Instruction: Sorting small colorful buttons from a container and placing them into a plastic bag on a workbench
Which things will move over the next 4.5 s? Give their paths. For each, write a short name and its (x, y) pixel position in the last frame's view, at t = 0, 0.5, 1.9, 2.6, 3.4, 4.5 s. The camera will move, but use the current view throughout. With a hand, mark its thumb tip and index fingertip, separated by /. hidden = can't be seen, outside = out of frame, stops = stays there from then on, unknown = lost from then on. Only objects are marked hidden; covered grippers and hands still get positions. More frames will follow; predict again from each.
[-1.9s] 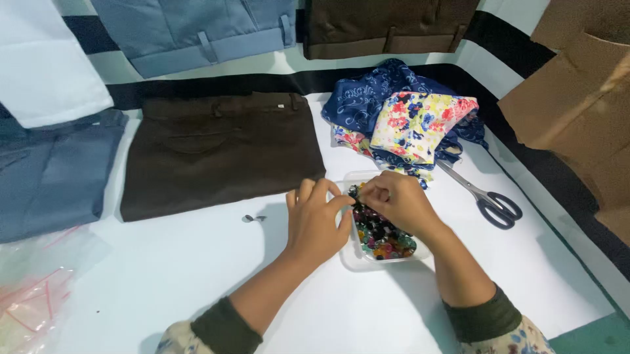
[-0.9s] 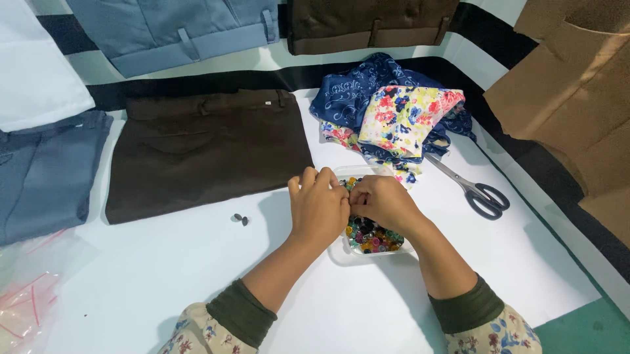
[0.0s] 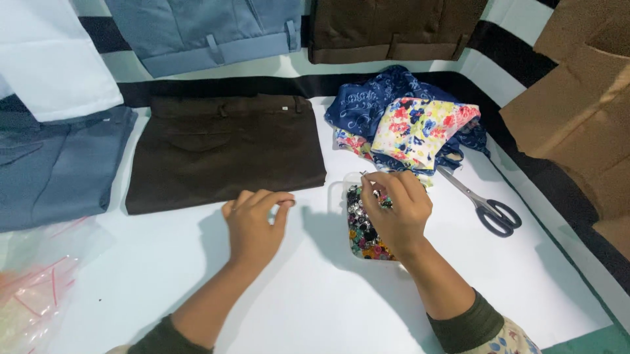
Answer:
round brown button: (292, 202) (243, 222) stops
round dark button: (363, 176) (259, 234) (258, 223) stops
left hand: (287, 207)/(291, 203) (232, 226)/(235, 214) (324, 227)/(333, 218) (355, 216)/(356, 211) (356, 208)/(360, 207) (363, 203)/(362, 201)
right hand: (368, 176)/(366, 179) (264, 236)/(266, 234) (361, 191)/(357, 187) (370, 209)/(361, 198) (369, 218)/(367, 204) (369, 197)/(365, 198)

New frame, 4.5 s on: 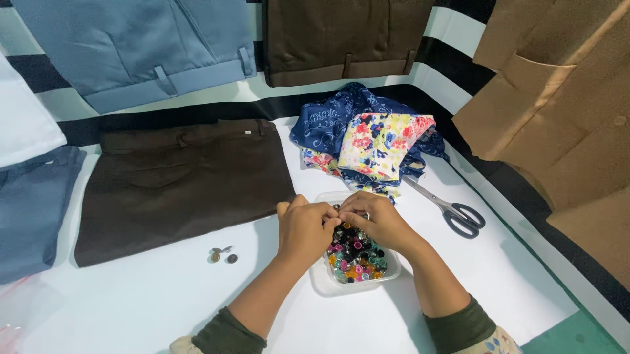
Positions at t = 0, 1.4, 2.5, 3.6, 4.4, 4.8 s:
left hand: (335, 222)/(334, 220) (310, 215)/(309, 210) (204, 265)/(198, 241) (341, 213)/(344, 212) (335, 222)/(337, 221) (333, 223)/(338, 218)
right hand: (340, 216)/(337, 217) (338, 205)/(336, 191) (236, 260)/(221, 235) (359, 214)/(351, 208) (359, 217)/(347, 211) (353, 222)/(345, 213)

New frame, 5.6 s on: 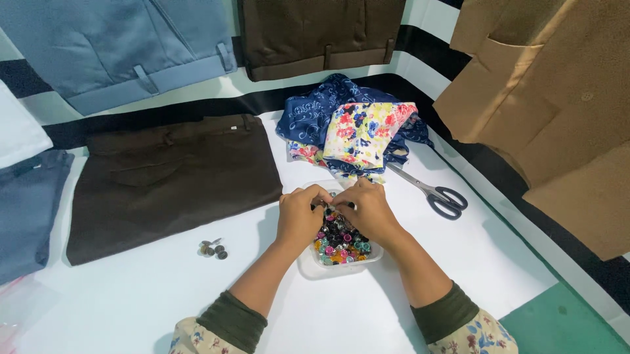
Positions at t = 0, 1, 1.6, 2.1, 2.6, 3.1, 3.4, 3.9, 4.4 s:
dark brown button: hidden (334, 205) (222, 246) (215, 261) (220, 264) (217, 272) stops
left hand: (319, 209)/(329, 203) (326, 211)/(331, 207) (220, 244)/(223, 252) (200, 261)/(210, 263) (204, 262)/(209, 259) (197, 263)/(203, 256) (196, 262)/(201, 253) stops
right hand: (340, 210)/(334, 206) (334, 208)/(332, 192) (233, 241)/(232, 241) (232, 258)/(226, 254) (235, 262)/(227, 252) (235, 260)/(226, 251) (235, 254)/(225, 245) (231, 249)/(220, 241) (234, 248)/(221, 240)

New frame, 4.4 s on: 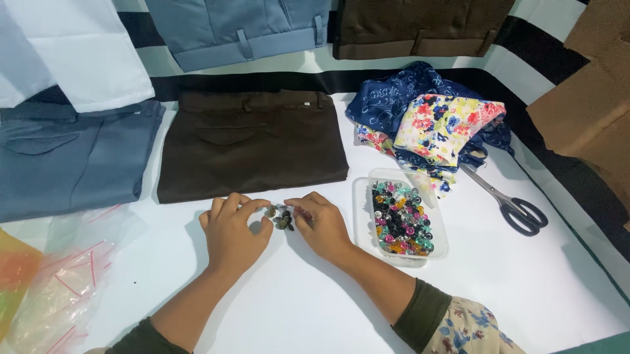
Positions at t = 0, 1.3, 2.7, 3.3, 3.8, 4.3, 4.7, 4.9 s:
small clear zip bag: hidden hidden hidden hidden (98, 260) (116, 255) (122, 247) (141, 244)
left hand: (261, 221)/(265, 210) (278, 224)/(269, 206) (271, 210)/(263, 198) (102, 233)/(107, 212) (99, 271)/(102, 260) (112, 252)/(94, 231) (109, 234)/(103, 241) (124, 239)/(122, 250)
right hand: (298, 215)/(288, 204) (296, 224)/(289, 198) (294, 202)/(292, 185) (165, 276)/(139, 261) (123, 260)/(113, 255) (118, 244)/(122, 239) (131, 226)/(131, 223) (156, 230)/(154, 222)

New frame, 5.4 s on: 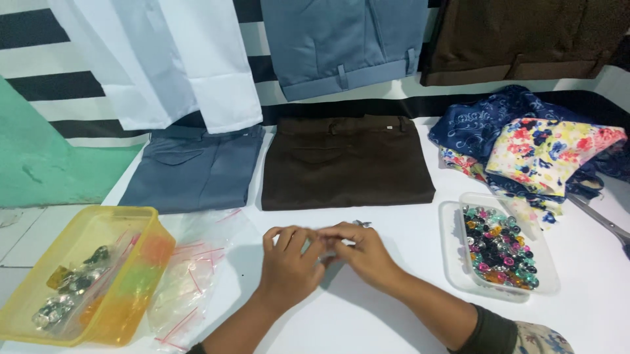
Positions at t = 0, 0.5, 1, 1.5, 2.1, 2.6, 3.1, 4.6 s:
small clear zip bag: (325, 244) (342, 232) (339, 241) (338, 239) (335, 235) (336, 235) (337, 236) (335, 231)
left hand: (310, 257)/(319, 245) (352, 236)/(340, 218) (348, 240)/(346, 222) (355, 248)/(343, 221) (351, 244)/(337, 222) (352, 243)/(336, 223) (356, 245)/(339, 225) (352, 242)/(335, 222)
right hand: (329, 243)/(314, 234) (347, 225)/(340, 224) (345, 230)/(348, 236) (355, 236)/(355, 237) (373, 244)/(368, 241) (368, 232)/(364, 226) (352, 226)/(349, 216) (365, 226)/(354, 217)

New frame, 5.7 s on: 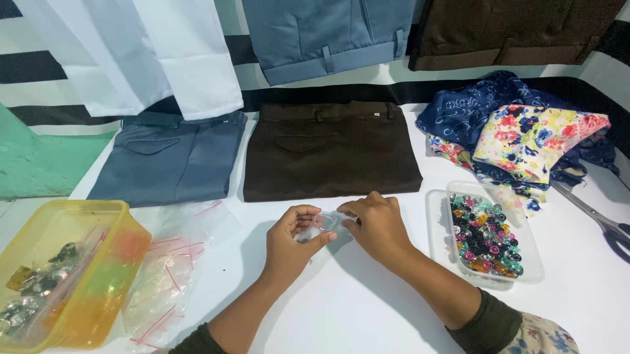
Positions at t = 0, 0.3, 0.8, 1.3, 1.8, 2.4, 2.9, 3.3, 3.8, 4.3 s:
round brown button: hidden hidden hidden (356, 213) (348, 207) (337, 198) hidden hidden hidden hidden
round dark button: hidden hidden hidden (360, 220) hidden hidden (360, 214) (331, 212) hidden hidden
round dark button: hidden hidden hidden (360, 231) (360, 231) (360, 231) (360, 231) (360, 230) (359, 230) (344, 213)
right hand: (348, 223)/(343, 211) (348, 227)/(341, 217) (339, 205)/(338, 194) (357, 198)/(350, 192) (357, 213)/(352, 205) (339, 204)/(334, 195) (368, 219)/(363, 216) (333, 216)/(329, 209) (364, 224)/(355, 220) (360, 227)/(355, 224)

